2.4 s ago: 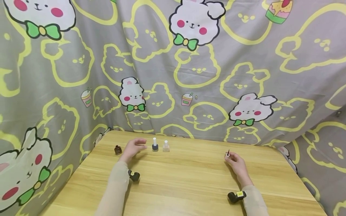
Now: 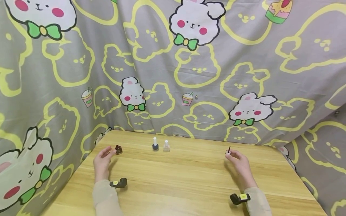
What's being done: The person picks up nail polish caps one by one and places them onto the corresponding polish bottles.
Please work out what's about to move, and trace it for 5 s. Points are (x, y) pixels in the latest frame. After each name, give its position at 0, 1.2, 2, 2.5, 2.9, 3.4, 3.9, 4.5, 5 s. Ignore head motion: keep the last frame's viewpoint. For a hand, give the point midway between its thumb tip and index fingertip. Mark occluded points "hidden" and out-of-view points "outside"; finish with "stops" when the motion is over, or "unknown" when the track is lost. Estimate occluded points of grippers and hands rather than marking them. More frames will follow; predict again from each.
dark red nail polish bottle: (118, 150) (119, 149) (128, 149) (139, 150) (147, 150) (157, 150) (167, 151) (176, 154) (183, 156)
white nail polish cap with brush: (228, 153) (226, 151) (223, 151) (221, 151) (219, 151) (218, 151) (216, 152) (212, 154) (211, 155)
left hand: (111, 149) (117, 151) (127, 150) (137, 151) (145, 151) (156, 150) (167, 152) (177, 154) (184, 157)
right hand: (228, 153) (226, 151) (223, 151) (221, 151) (218, 151) (218, 152) (215, 153) (212, 154) (209, 155)

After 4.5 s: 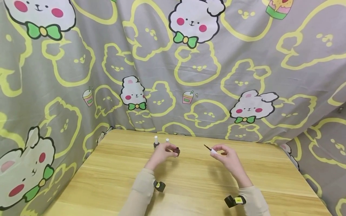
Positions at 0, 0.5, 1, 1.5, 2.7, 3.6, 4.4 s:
dark red nail polish bottle: (177, 152) (184, 154) (189, 157) (192, 159) stops
white nail polish cap with brush: (213, 152) (212, 153) (211, 153) (209, 155) (207, 158) (203, 160) (199, 156)
left hand: (177, 152) (185, 155) (190, 159) (193, 162) (196, 165) (199, 167) (196, 164)
right hand: (212, 152) (210, 153) (208, 153) (206, 157) (204, 160) (200, 164) (202, 157)

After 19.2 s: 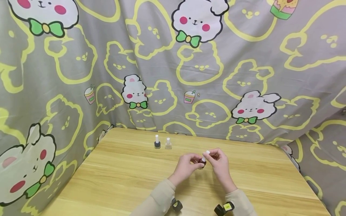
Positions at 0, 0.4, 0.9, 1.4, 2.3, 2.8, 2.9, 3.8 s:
dark red nail polish bottle: (202, 163) (201, 161) (198, 158) (191, 154) (186, 149) stops
white nail polish cap with brush: (206, 155) (205, 155) (201, 152) (193, 146) (187, 141) stops
left hand: (204, 163) (204, 163) (199, 158) (193, 153) (187, 148) stops
right hand: (207, 154) (206, 154) (207, 152) (214, 149) (226, 145) (230, 149) (231, 151) (236, 159)

